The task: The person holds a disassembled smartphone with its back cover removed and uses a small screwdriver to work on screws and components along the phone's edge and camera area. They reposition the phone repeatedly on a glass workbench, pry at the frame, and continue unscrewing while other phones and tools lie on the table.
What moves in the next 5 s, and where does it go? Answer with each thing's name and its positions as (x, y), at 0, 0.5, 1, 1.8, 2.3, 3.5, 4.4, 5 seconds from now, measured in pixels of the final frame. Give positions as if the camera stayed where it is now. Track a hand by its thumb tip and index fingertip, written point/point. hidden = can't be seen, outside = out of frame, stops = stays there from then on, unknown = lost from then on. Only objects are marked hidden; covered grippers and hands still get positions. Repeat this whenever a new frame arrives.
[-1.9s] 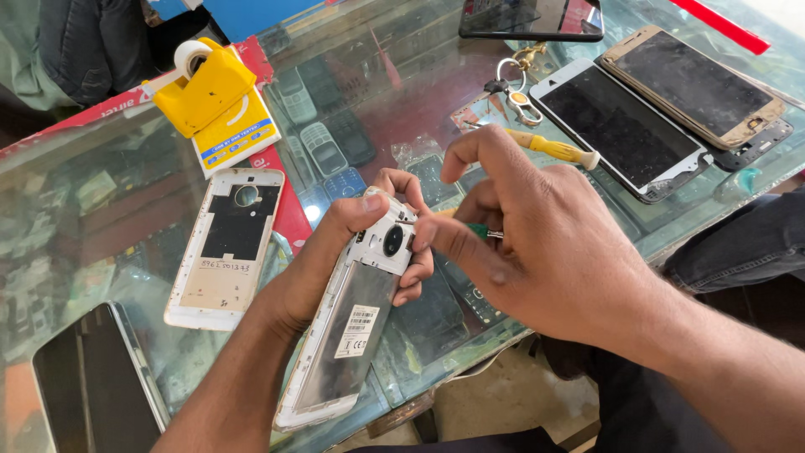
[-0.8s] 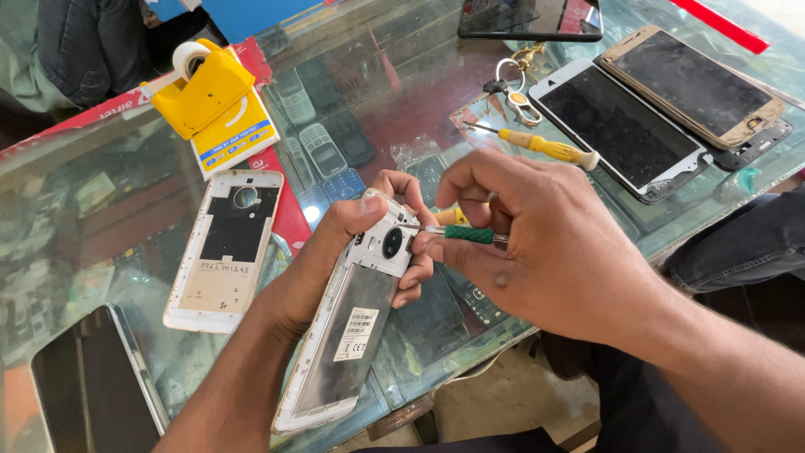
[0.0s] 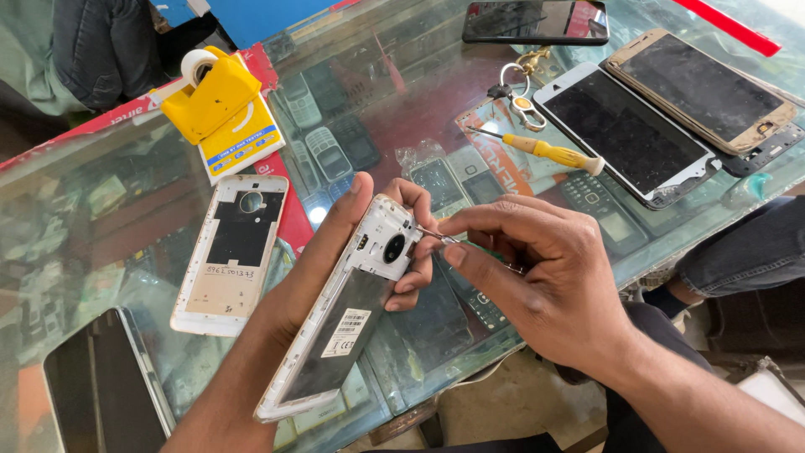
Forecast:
white smartphone with exposed battery: (340, 312) (340, 310) (331, 307) (309, 309) (304, 317) (306, 325) (309, 321) (303, 316)
small green-handled screwdriver: (465, 248) (425, 226) (416, 221) (416, 235) (421, 241) (375, 213) (414, 217) (403, 219)
left hand: (354, 166)/(419, 219) (372, 182)/(415, 211) (361, 181)/(404, 210) (346, 177)/(388, 213) (333, 172)/(380, 213) (332, 173)/(377, 229) (332, 171)/(370, 231) (326, 172)/(371, 220)
right hand: (452, 252)/(450, 223) (432, 233)/(421, 209) (426, 223)/(408, 216) (425, 206)/(403, 228) (431, 206)/(403, 244) (409, 221)/(393, 198) (381, 234)/(418, 210) (397, 235)/(415, 176)

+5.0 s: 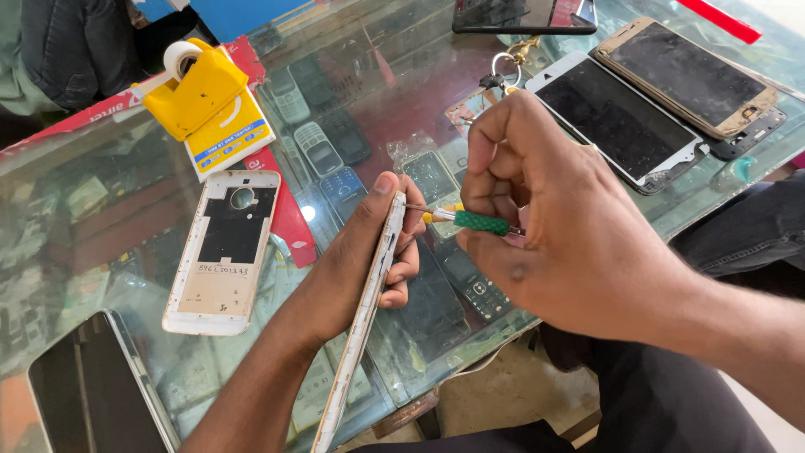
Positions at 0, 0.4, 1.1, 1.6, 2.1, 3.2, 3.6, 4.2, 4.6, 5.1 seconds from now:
white smartphone with exposed battery: (361, 321) (356, 322) (355, 321) (348, 317) (346, 314) (340, 312) (341, 304) (337, 306) (340, 308) (343, 312)
small green-handled screwdriver: (468, 220) (438, 217) (466, 217) (452, 224) (445, 221) (414, 211) (418, 235) (422, 220) (407, 193) (389, 199)
left hand: (381, 177)/(419, 223) (379, 178)/(415, 225) (381, 178)/(414, 225) (372, 177)/(408, 216) (368, 174)/(405, 217) (356, 170)/(400, 208) (342, 164)/(390, 210) (338, 168)/(381, 216) (339, 180)/(399, 199) (337, 187)/(379, 233)
right hand: (460, 236)/(481, 176) (438, 212)/(473, 270) (442, 234)/(473, 217) (442, 208)/(450, 191) (438, 206)/(444, 181) (428, 208)/(415, 204) (419, 205)/(380, 225) (423, 191)/(392, 206) (374, 202)/(375, 195) (369, 211)/(384, 216)

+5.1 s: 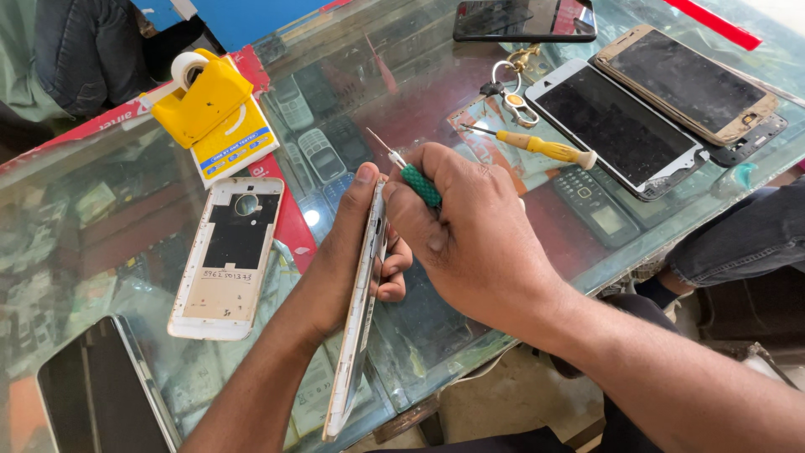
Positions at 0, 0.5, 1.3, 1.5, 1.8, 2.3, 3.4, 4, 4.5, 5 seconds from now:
white smartphone with exposed battery: (358, 306) (365, 324) (421, 317) (418, 322) (431, 317) (422, 317) stops
small green-handled screwdriver: (415, 180) (458, 233) (462, 288) (461, 289) (468, 283) (456, 285) (457, 283) (458, 281) (460, 275) (469, 276)
left hand: (356, 168)/(399, 222) (352, 198)/(396, 216) (393, 217)/(407, 199) (369, 226)/(389, 196) (341, 228)/(364, 218) (355, 243)/(368, 237) (294, 220)/(294, 214) (228, 296)/(239, 284) (348, 272)/(343, 241) (398, 277)/(397, 237)
right hand: (393, 191)/(408, 199) (421, 249)/(430, 211) (426, 310)/(451, 283) (432, 312)/(458, 287) (440, 304)/(471, 286) (431, 303)/(454, 286) (431, 300)/(458, 281) (433, 299)/(458, 283) (437, 291)/(459, 275) (447, 297)/(453, 272)

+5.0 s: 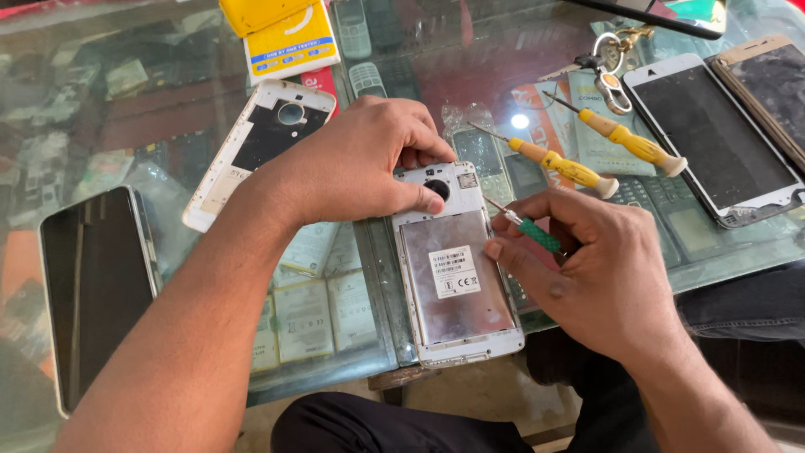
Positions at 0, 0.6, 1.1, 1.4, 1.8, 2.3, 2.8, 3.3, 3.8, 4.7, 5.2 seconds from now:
white smartphone with exposed battery: (453, 262) (448, 254) (427, 208) (428, 209) (428, 203) (429, 198) (426, 198) (426, 196) (425, 196) (424, 193) (424, 201)
small green-handled screwdriver: (531, 229) (543, 211) (540, 215) (546, 215) (521, 232) (511, 254) (507, 257) (506, 250) (500, 249) (473, 242) hidden
left hand: (438, 211)/(447, 163) (446, 213)/(442, 159) (437, 175)/(426, 123) (455, 249)/(421, 122) (448, 247)/(432, 126) (449, 240)/(433, 124) (447, 232)/(433, 118) (444, 228)/(429, 117) (442, 229)/(428, 118) (444, 227)/(429, 115) (451, 228)/(438, 112)
right hand: (497, 248)/(511, 220) (544, 224)/(535, 193) (541, 228)/(535, 198) (546, 230)/(541, 199) (534, 240)/(523, 224) (527, 254)/(520, 245) (523, 256)/(516, 252) (525, 252)/(518, 246) (503, 242)/(519, 247) (497, 237)/(532, 244) (515, 246)/(556, 229)

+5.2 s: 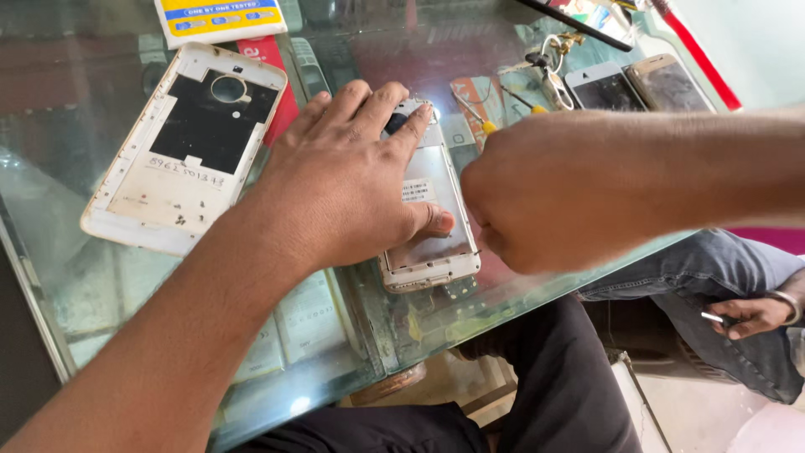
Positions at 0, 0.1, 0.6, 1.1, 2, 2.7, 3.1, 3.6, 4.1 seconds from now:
white smartphone with exposed battery: (421, 195) (424, 193) (416, 189) (413, 190) (407, 193) (400, 193) (403, 194) (401, 196) (395, 197)
small green-handled screwdriver: hidden hidden hidden (475, 244) (472, 244) (464, 247) (459, 250) (495, 225) (542, 194)
left hand: (457, 223)/(430, 97) (457, 223)/(427, 98) (444, 222)/(418, 101) (440, 220)/(413, 106) (434, 223)/(408, 110) (426, 223)/(404, 109) stops
right hand: (528, 239)/(571, 218) (527, 241)/(557, 231) (533, 258)/(561, 237) (566, 250)/(584, 242) (551, 248)/(583, 230) (460, 270)/(495, 225) (515, 253)/(570, 236) (505, 257)/(514, 229) (500, 227)/(484, 177)

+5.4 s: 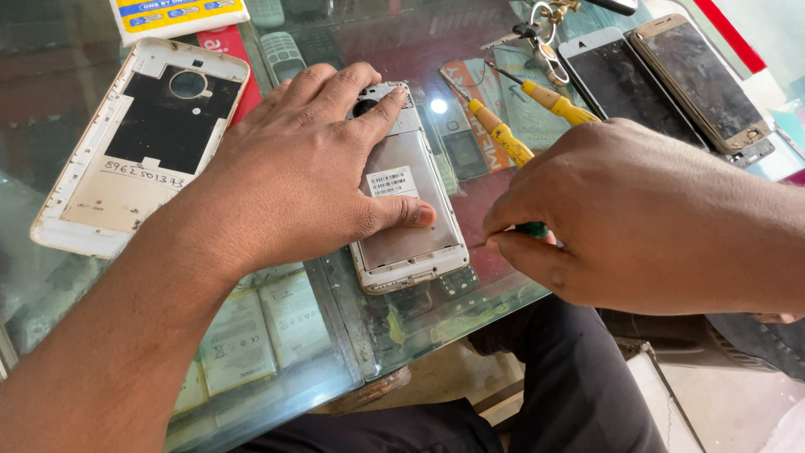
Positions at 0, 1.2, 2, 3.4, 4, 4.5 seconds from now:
small green-handled screwdriver: (525, 230) (507, 231) (483, 229) (494, 218) hidden hidden
right hand: (510, 254)/(510, 243) (480, 265)/(479, 233) (546, 223)/(563, 210) (503, 242)/(535, 227) (548, 216)/(591, 182) (556, 207)/(588, 171)

